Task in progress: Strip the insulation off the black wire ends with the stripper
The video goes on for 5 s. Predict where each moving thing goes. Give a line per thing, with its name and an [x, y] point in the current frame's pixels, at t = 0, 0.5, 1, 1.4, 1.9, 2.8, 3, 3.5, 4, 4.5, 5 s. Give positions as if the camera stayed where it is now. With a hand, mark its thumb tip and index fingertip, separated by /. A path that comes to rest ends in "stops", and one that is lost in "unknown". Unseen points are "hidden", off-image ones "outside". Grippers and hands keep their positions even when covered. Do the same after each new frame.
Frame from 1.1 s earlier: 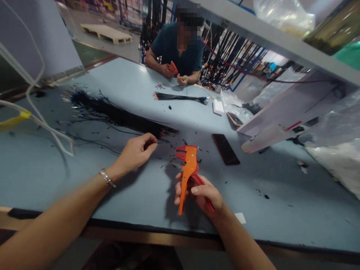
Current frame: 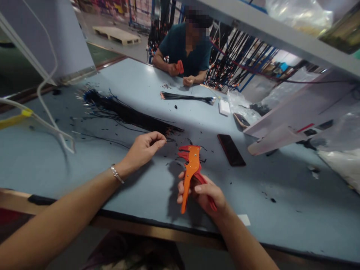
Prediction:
orange and red wire stripper: [192, 169] [193, 168] [193, 168] [223, 158] [219, 158] [205, 172] [197, 171] [193, 177] [192, 169] stops
single black wire: [119, 144] [123, 146] [125, 146] [121, 145] [121, 146] [120, 142] [121, 142] [121, 142] [135, 139] stops
left hand: [164, 142]/[163, 145] [167, 145]/[166, 147] [168, 148]/[166, 152] [163, 139]/[161, 148] [158, 141]/[160, 141] [160, 141]/[159, 144] [160, 143]/[160, 145] [160, 145]/[160, 147] [169, 148]/[168, 151] stops
right hand: [196, 189]/[184, 178] [196, 189]/[183, 177] [196, 189]/[184, 178] [229, 167]/[217, 156] [223, 170]/[212, 158] [215, 196]/[191, 180] [206, 195]/[187, 180] [203, 208]/[180, 190] [191, 193]/[180, 179] [193, 191]/[180, 177] [190, 195]/[178, 179]

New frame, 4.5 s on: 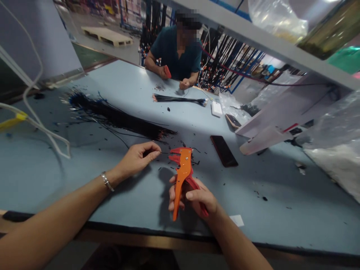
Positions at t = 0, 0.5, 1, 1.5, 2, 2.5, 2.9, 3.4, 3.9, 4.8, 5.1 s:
orange and red wire stripper: [184, 173] [182, 173] [183, 173] [181, 174] [181, 177] [183, 176] [183, 176] [183, 176] [182, 176] [182, 180] [182, 180]
single black wire: [124, 143] [126, 142] [127, 144] [127, 145] [129, 146] [129, 146] [129, 146] [129, 145] [128, 145] [131, 145] [132, 145]
left hand: [160, 152]/[159, 156] [161, 152]/[160, 156] [163, 153]/[161, 156] [164, 155]/[163, 158] [165, 157]/[164, 160] [165, 157]/[165, 160] [165, 158]/[164, 160] [165, 158]/[164, 160] [162, 159]/[163, 161] stops
right hand: [186, 195]/[173, 182] [183, 201]/[171, 184] [183, 203]/[171, 185] [180, 204]/[170, 185] [179, 205]/[173, 191] [178, 202]/[174, 192] [178, 202]/[174, 192] [178, 201]/[174, 192] [175, 202]/[174, 194] [173, 207]/[173, 202] [171, 206]/[173, 205]

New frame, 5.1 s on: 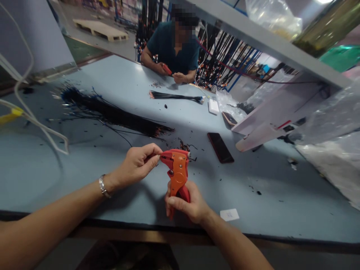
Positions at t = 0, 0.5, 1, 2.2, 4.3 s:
orange and red wire stripper: [179, 176] [180, 170] [192, 160] [177, 163] [173, 163]
single black wire: [128, 142] [128, 141] [122, 141] [123, 144] [127, 150]
left hand: [159, 157]/[160, 160] [161, 154]/[161, 158] [157, 148]/[155, 152] [160, 156]/[155, 162] [167, 158]/[163, 164]
right hand: [168, 201]/[170, 200] [170, 192]/[173, 190] [188, 182]/[184, 172] [169, 187]/[168, 173] [166, 179]/[172, 181]

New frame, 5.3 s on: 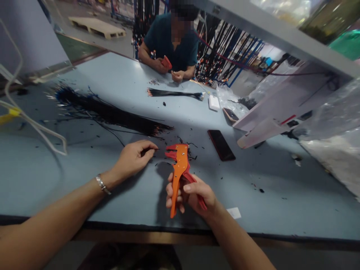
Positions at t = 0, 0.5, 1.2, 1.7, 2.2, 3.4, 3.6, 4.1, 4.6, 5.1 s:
left hand: [155, 151]/[158, 151] [157, 148]/[157, 151] [161, 151]/[161, 155] [160, 152]/[163, 155] [160, 153]/[163, 154] [159, 154]/[163, 158] [159, 154]/[161, 156] [160, 153]/[160, 157] [159, 154]/[159, 158] [158, 156]/[158, 160]
right hand: [184, 188]/[172, 179] [183, 190]/[170, 181] [181, 194]/[168, 184] [179, 200]/[168, 186] [176, 202]/[168, 184] [173, 199]/[171, 189] [173, 198]/[171, 189] [172, 196]/[169, 186] [172, 197]/[171, 188] [169, 199]/[170, 191]

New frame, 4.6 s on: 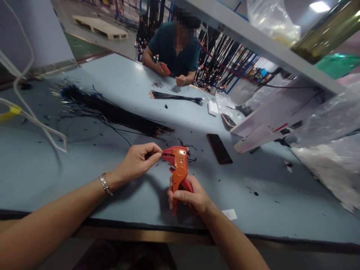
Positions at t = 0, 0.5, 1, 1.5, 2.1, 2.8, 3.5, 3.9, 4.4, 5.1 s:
orange and red wire stripper: [180, 172] [179, 174] [180, 174] [180, 170] [181, 168] [180, 165] [174, 166] [174, 166] [173, 165] [194, 158]
single black wire: [127, 141] [127, 142] [128, 141] [129, 140] [126, 138] [128, 143] [133, 147] [133, 149] [133, 149] [122, 141]
left hand: [162, 154]/[161, 158] [161, 155]/[160, 160] [161, 155]/[160, 161] [163, 153]/[160, 158] [159, 150]/[156, 155] [160, 160]/[158, 166] [164, 166]/[161, 172] [164, 165]/[162, 171] [166, 164]/[165, 168] [156, 151]/[157, 152]
right hand: [174, 195]/[172, 188] [171, 197]/[170, 190] [171, 196]/[171, 194] [172, 189]/[175, 192] [176, 191]/[171, 180] [170, 188]/[169, 177] [165, 186]/[168, 183] [163, 185]/[170, 183] [164, 183]/[172, 184] [193, 172]/[184, 166]

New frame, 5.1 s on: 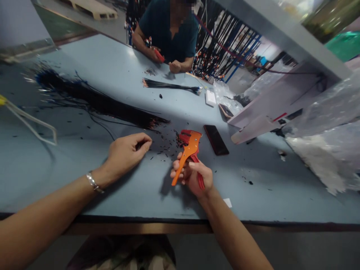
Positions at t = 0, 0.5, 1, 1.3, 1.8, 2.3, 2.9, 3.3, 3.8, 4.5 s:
orange and red wire stripper: [190, 151] [178, 161] [180, 162] [182, 170] [186, 161] [193, 155] [182, 153] [183, 145] [187, 142] [194, 164]
single black wire: [110, 134] [109, 130] [109, 128] [108, 130] [106, 130] [107, 130] [101, 128] [101, 128] [98, 127] [98, 129]
left hand: [149, 144]/[150, 145] [147, 138]/[146, 140] [145, 138]/[143, 139] [146, 138]/[145, 139] [145, 139]/[146, 140] [144, 139]/[145, 140] [141, 135]/[143, 136] [141, 134]/[142, 135] [137, 130]/[138, 130] [136, 126]/[135, 127]
right hand: [189, 165]/[179, 159] [179, 172]/[169, 172] [181, 173]/[171, 173] [188, 185]/[175, 185] [189, 167]/[176, 166] [197, 161]/[186, 159] [182, 160]/[170, 160] [181, 153]/[175, 154] [184, 148]/[179, 149] [198, 184]/[192, 177]

